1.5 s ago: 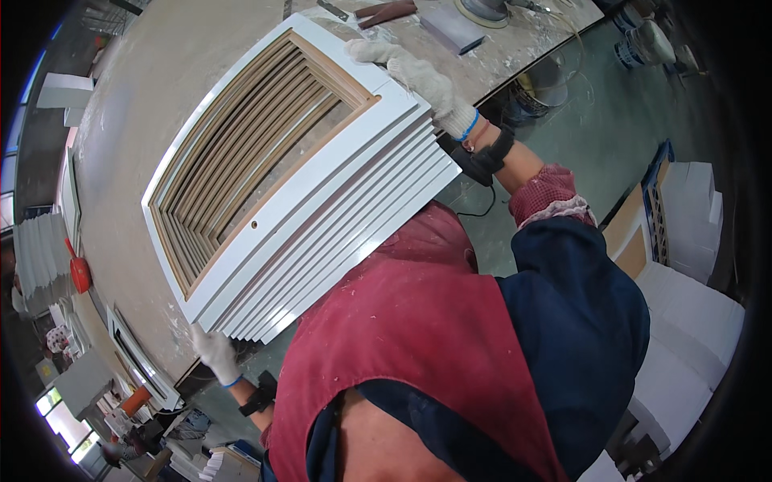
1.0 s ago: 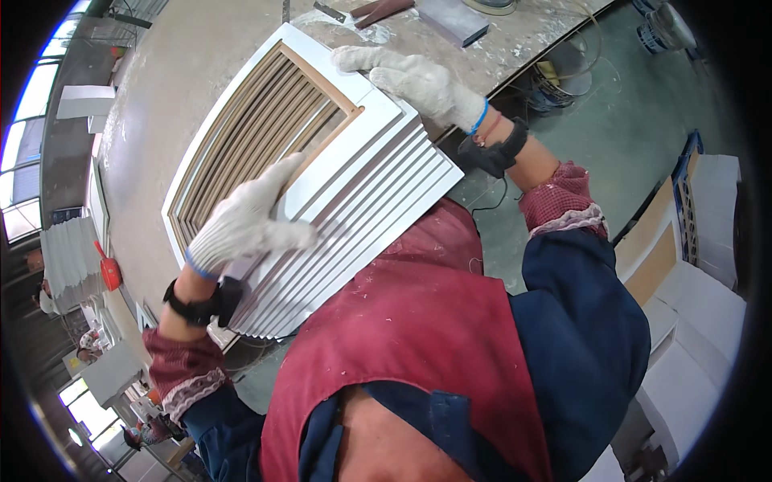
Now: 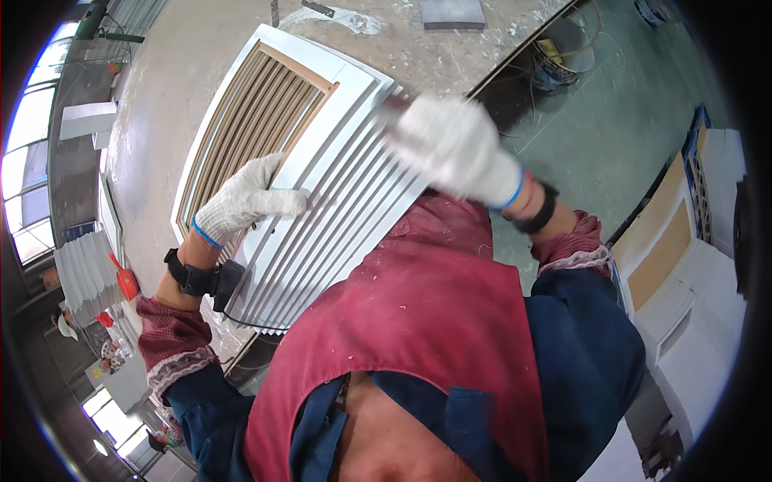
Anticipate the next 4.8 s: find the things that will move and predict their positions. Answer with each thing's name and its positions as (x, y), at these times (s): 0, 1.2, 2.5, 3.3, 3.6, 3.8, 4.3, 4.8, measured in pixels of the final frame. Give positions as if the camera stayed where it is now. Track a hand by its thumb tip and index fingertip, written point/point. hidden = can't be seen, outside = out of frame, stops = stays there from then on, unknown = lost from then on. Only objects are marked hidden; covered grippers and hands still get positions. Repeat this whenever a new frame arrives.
stack of white wooden door frames: (299, 181) (299, 181) (299, 181) (299, 181) (299, 181) (299, 181) (299, 181) (303, 209)
folded reddish-brown sandpaper: (393, 112) (348, 128) (415, 86) (428, 99) hidden hidden hidden hidden
left hand: (310, 206)/(312, 171) (313, 189)/(321, 158) (315, 192)/(320, 158) (313, 195)/(319, 153) (314, 198)/(318, 158) (334, 186)/(336, 148) (188, 236)/(200, 208) (249, 298)/(231, 285)
right hand: (402, 142)/(386, 138) (324, 156)/(343, 145) (385, 102)/(406, 104) (428, 124)/(430, 120) (454, 81)/(464, 79) (484, 66)/(473, 45) (414, 9)/(412, 3) (332, 6)/(345, 28)

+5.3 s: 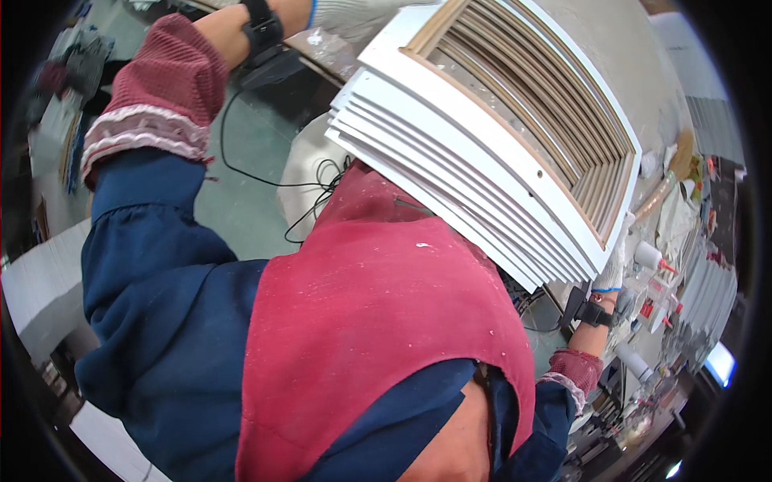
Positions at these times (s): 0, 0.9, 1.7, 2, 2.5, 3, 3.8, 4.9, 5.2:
stack of white wooden door frames: (495, 139) (490, 129) (534, 82) (528, 90) (525, 97) (513, 110) (520, 101) (538, 107) (566, 125)
left hand: (431, 3)/(438, 13) (431, 1)/(414, 19) outside outside outside outside outside outside (548, 42)/(582, 6)
right hand: (630, 217)/(607, 205) (617, 241)/(595, 233) (637, 194)/(615, 186) (619, 200)/(598, 204) (641, 138)/(623, 131) (634, 162)/(618, 149) (607, 162)/(603, 161) (596, 168)/(605, 169) (581, 199)/(595, 188)

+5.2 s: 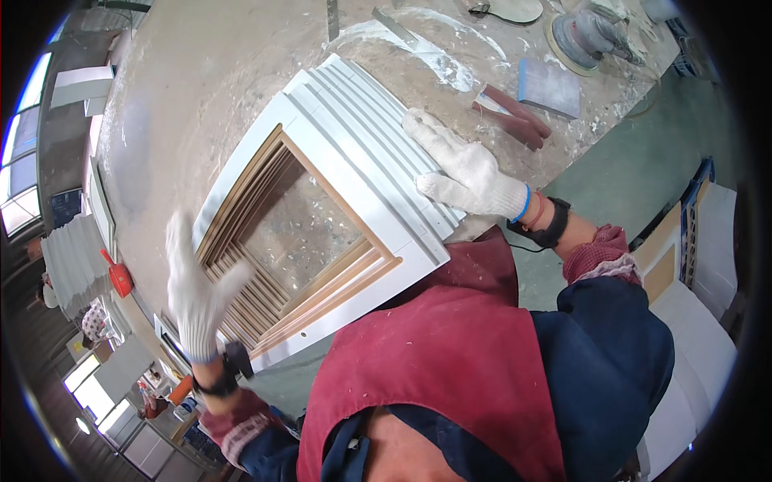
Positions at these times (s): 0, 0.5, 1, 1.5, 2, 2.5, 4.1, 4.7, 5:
stack of white wooden door frames: (326, 217) (324, 201) (321, 204) (319, 208) (313, 213) (313, 216) (319, 221) stops
folded reddish-brown sandpaper: (513, 116) (513, 116) (513, 116) (513, 116) (513, 116) (513, 116) hidden (353, 256) (355, 256)
left hand: (244, 260)/(181, 215) (261, 180)/(234, 153) (260, 183)/(233, 157) (256, 185)/(228, 154) (247, 198)/(219, 169) (248, 201)/(221, 171) (267, 172)/(236, 157) (264, 172)/(236, 148) (265, 170)/(237, 147)
right hand: (422, 187)/(414, 121) (409, 213)/(407, 130) (407, 208)/(401, 132) (402, 202)/(400, 133) (418, 216)/(403, 160) (412, 218)/(401, 156) (291, 145)/(306, 129) (311, 211)/(296, 197) (268, 174)/(276, 167)

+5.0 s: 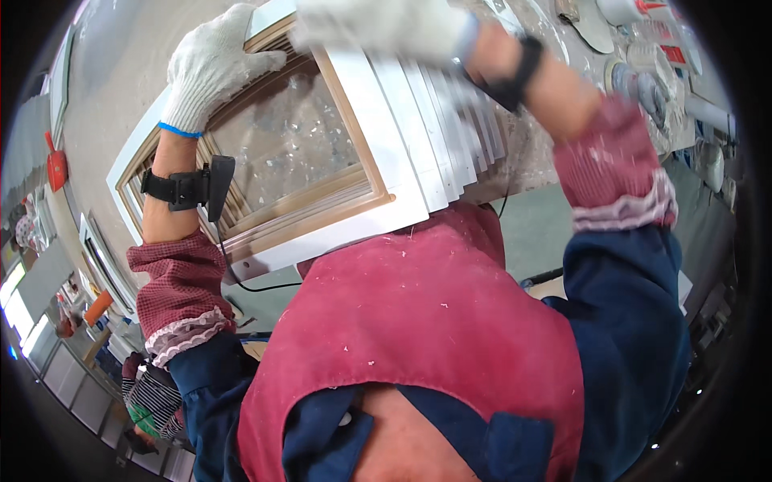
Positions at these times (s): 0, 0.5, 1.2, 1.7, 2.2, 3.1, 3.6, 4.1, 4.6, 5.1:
folded reddish-brown sandpaper: (381, 178) (380, 179) (378, 180) (436, 164) hidden hidden outside outside (387, 6) (423, 103)
left hand: (277, 52)/(254, 17) (275, 54)/(254, 22) (267, 53)/(246, 26) (270, 59)/(242, 34) stops
right hand: (297, 49)/(304, 47) (345, 92)/(336, 80) (398, 210)/(384, 189) (437, 184)/(435, 168) (387, 90)/(394, 78) outside outside outside (388, 38)/(383, 19) (423, 153)/(412, 125)

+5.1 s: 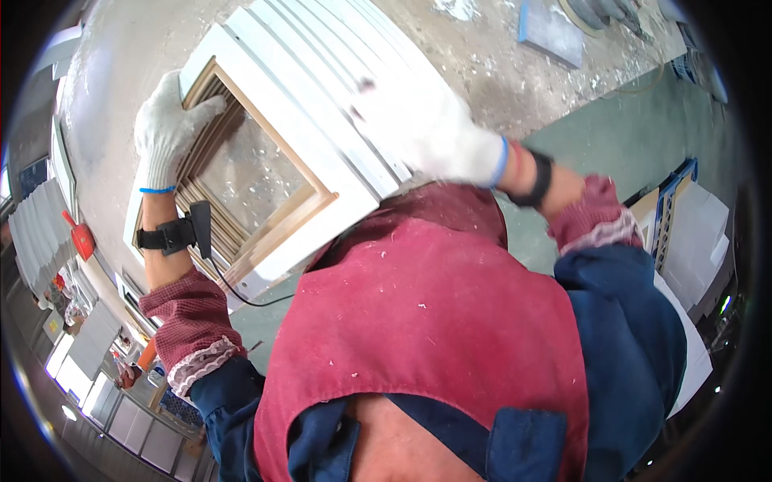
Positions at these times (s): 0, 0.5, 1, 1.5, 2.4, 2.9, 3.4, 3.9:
folded reddish-brown sandpaper: (364, 89) (373, 92) hidden hidden hidden hidden hidden (429, 85)
right hand: (385, 139)/(361, 115) (381, 133)/(359, 103) (320, 14)/(321, 11) (326, 24)/(333, 18) (380, 40)/(392, 42) (361, 9)/(373, 16) (421, 79)/(430, 75) (422, 90)/(428, 84)

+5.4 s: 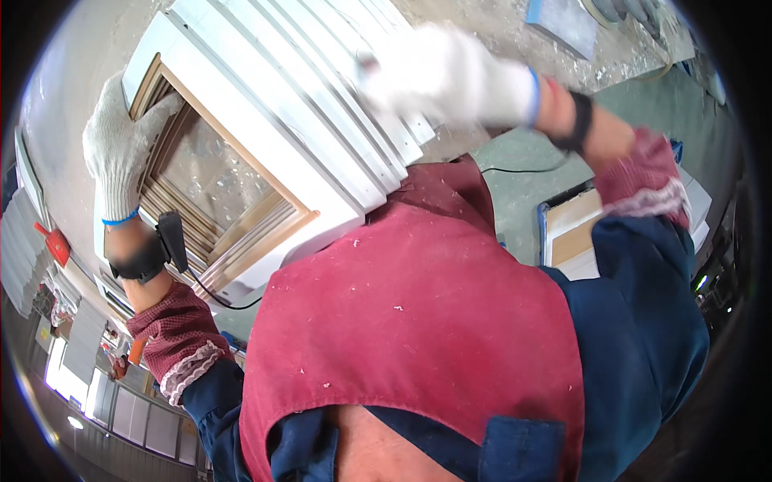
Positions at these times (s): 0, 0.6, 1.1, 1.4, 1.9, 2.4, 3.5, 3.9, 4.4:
folded reddish-brown sandpaper: (365, 65) (391, 146) (270, 73) (333, 154) (266, 115) (205, 81) hidden hidden hidden
left hand: (176, 83)/(143, 60) (177, 80)/(144, 63) (174, 74)/(147, 54) (177, 72)/(159, 50) (180, 66)/(160, 42) (179, 67)/(149, 51) (183, 72)/(150, 58) (179, 77)/(145, 59) (177, 83)/(145, 68)
right hand: (382, 110)/(378, 100) (421, 211)/(415, 199) (299, 140)/(289, 120) (357, 189)/(339, 178) (319, 176)/(286, 171) (251, 139)/(247, 130) outside outside (379, 15)/(390, 10)

